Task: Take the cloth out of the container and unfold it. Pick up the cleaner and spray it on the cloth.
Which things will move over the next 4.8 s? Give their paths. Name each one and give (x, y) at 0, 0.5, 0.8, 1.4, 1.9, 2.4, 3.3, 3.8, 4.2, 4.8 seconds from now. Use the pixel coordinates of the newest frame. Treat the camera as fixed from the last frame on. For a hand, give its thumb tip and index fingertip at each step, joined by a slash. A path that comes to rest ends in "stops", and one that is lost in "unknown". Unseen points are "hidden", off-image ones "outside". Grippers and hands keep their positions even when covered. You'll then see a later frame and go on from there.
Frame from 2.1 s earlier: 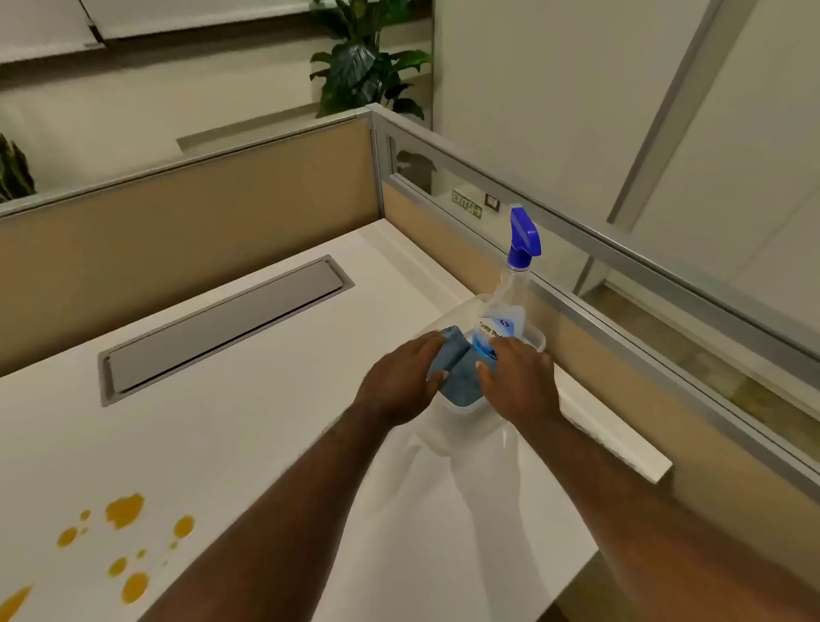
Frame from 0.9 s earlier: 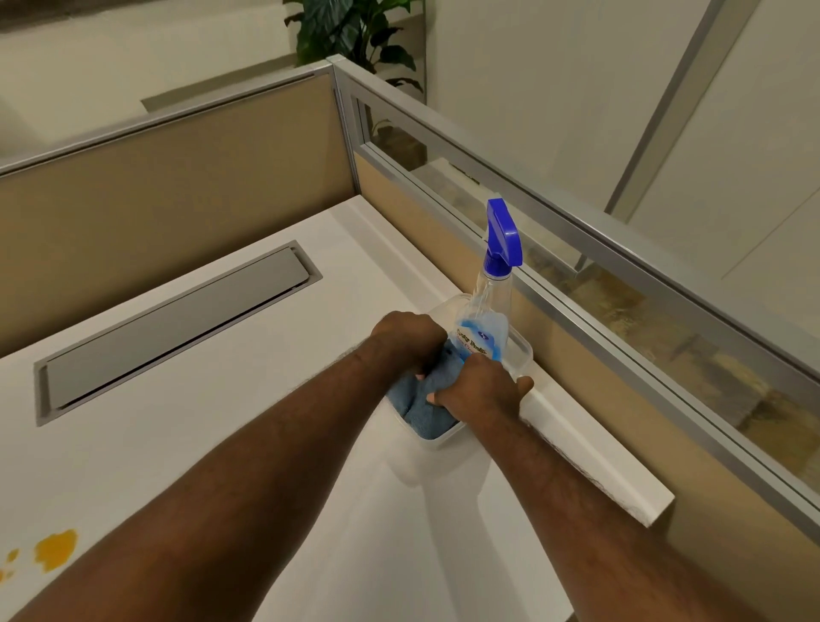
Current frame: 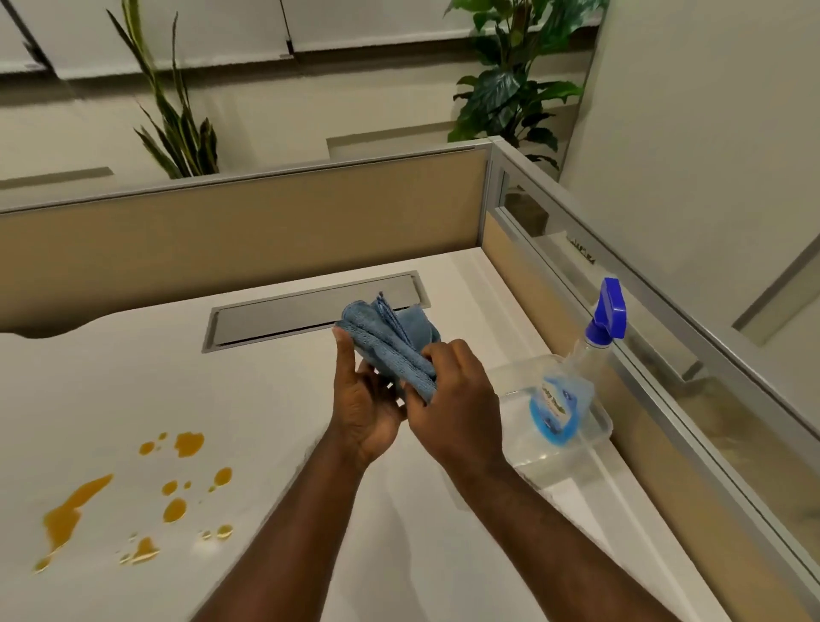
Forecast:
blue microfiber cloth: (391, 341) (361, 358) (361, 356) (337, 355) (328, 351) (314, 336) (289, 296) (280, 299) (275, 305) (270, 311)
spray bottle of blue cleaner: (575, 378) (575, 378) (575, 378) (575, 378) (576, 376) (536, 338) (362, 409) (365, 409) stops
left hand: (348, 330)/(399, 339) (337, 364)/(367, 349) (314, 370)/(345, 350) (253, 362)/(312, 335) (271, 343)/(309, 331) (262, 330)/(294, 320) (244, 290)/(285, 277) (233, 289)/(275, 275) (231, 295)/(272, 281) (222, 310)/(253, 292)
right hand: (393, 388)/(423, 349) (367, 408)/(400, 354) (401, 370)/(427, 335) (571, 386)/(621, 400) (566, 320)/(590, 314) (511, 266)/(528, 273) (289, 316)/(315, 331) (295, 313)/(317, 339) (294, 310)/(316, 335) (322, 327)/(333, 340)

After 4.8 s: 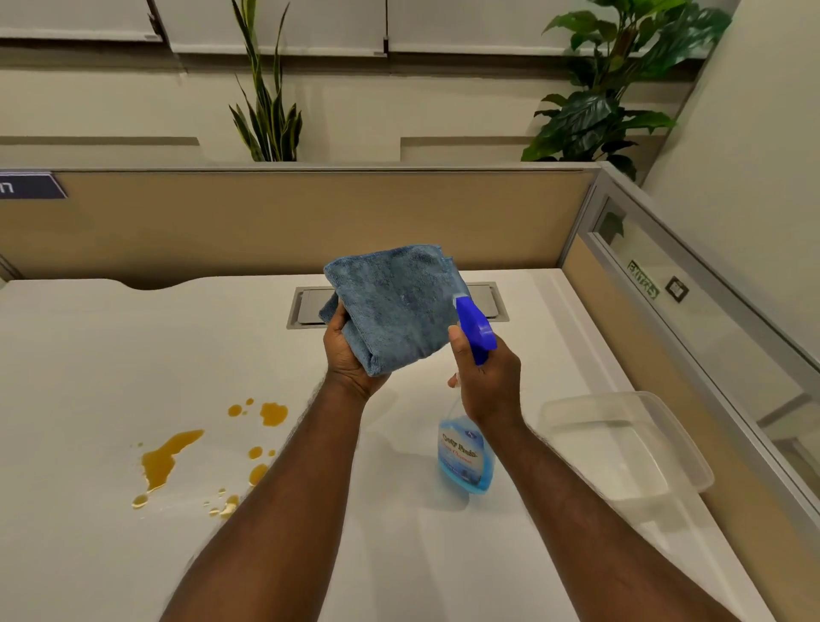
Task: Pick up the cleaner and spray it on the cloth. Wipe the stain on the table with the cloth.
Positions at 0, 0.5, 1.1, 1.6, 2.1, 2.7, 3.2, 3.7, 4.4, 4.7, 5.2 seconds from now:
blue microfiber cloth: (395, 305) (368, 330) (346, 366) (318, 493) (313, 449) (348, 454) (337, 462) (338, 458) (322, 453) (239, 429) (107, 455)
spray bottle of blue cleaner: (469, 417) (471, 427) (464, 443) stops
left hand: (349, 296)/(385, 285) (321, 332)/(352, 318) (292, 369)/(322, 356) (227, 495)/(297, 472) (67, 493)/(106, 471) (55, 509)/(49, 472) (51, 509)/(48, 470) (48, 504)/(50, 469) (53, 503)/(48, 467) (52, 502)/(48, 465) (13, 508)/(0, 476)
right hand: (456, 330)/(460, 344) (474, 355)/(480, 362) (486, 421)/(534, 407) (380, 477)/(360, 463) (339, 425)/(350, 407) (322, 448)/(330, 452) (280, 456)/(334, 424) (294, 469)/(344, 424) (286, 459)/(321, 417) (198, 435)/(236, 393) (52, 472)/(92, 423)

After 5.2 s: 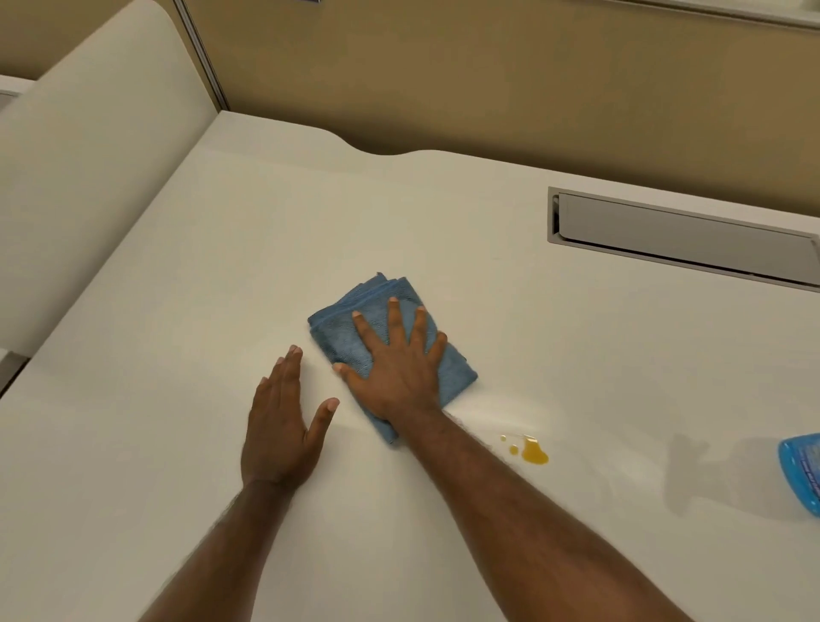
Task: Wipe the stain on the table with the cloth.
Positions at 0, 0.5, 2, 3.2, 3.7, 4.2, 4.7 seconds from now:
blue microfiber cloth: (389, 353) (590, 327) (688, 496) (513, 487) (698, 492) (524, 380) (405, 452)
right hand: (343, 359)/(367, 312) (549, 307)/(587, 292) (646, 459)/(695, 438) (488, 476)/(519, 433) (663, 462)/(709, 439) (482, 364)/(506, 328) (365, 458)/(368, 404)

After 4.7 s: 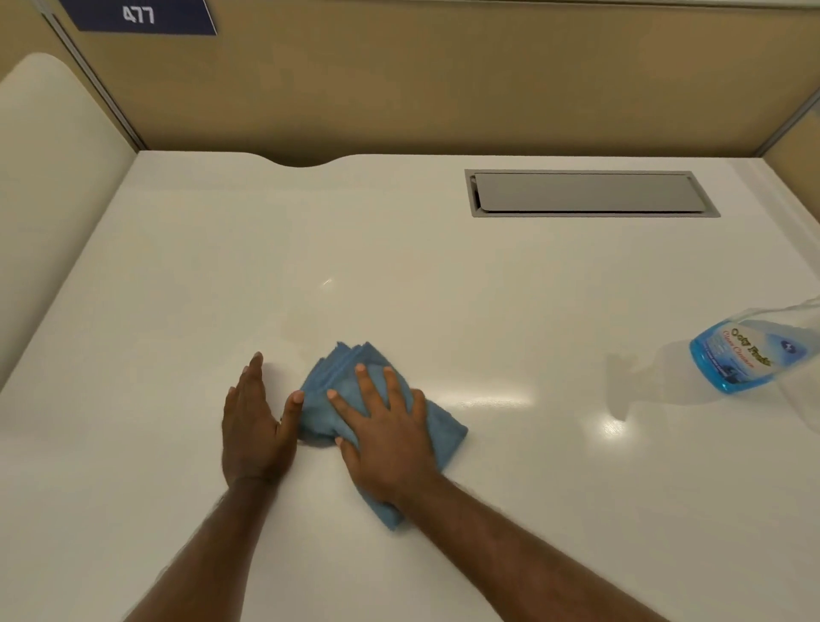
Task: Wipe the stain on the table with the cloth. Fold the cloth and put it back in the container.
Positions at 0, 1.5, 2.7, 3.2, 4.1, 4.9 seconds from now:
blue microfiber cloth: (378, 423) (754, 473) outside outside outside outside
left hand: (295, 389)/(259, 357) (696, 445)/(716, 414) outside outside outside outside
right hand: (342, 437)/(335, 388) (787, 487)/(763, 423) outside outside outside outside

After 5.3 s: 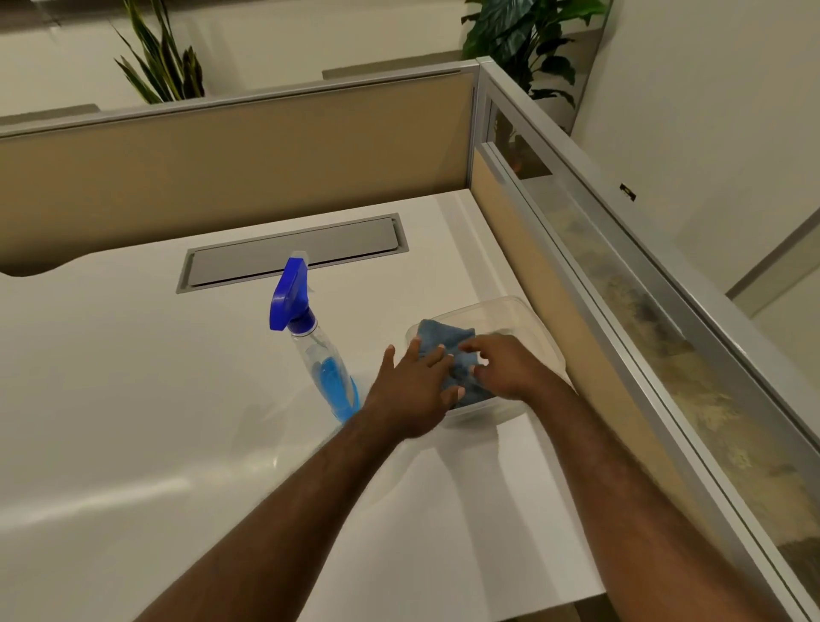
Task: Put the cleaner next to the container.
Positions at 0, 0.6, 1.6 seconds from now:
blue microfiber cloth: (451, 359) (433, 368) (433, 368)
spray bottle of blue cleaner: (320, 353) (320, 353) (527, 280)
left hand: (461, 392)/(449, 357) (325, 468)/(304, 423) (371, 483)/(342, 426)
right hand: (471, 365)/(461, 345) (268, 378)/(332, 335) (499, 284)/(542, 266)

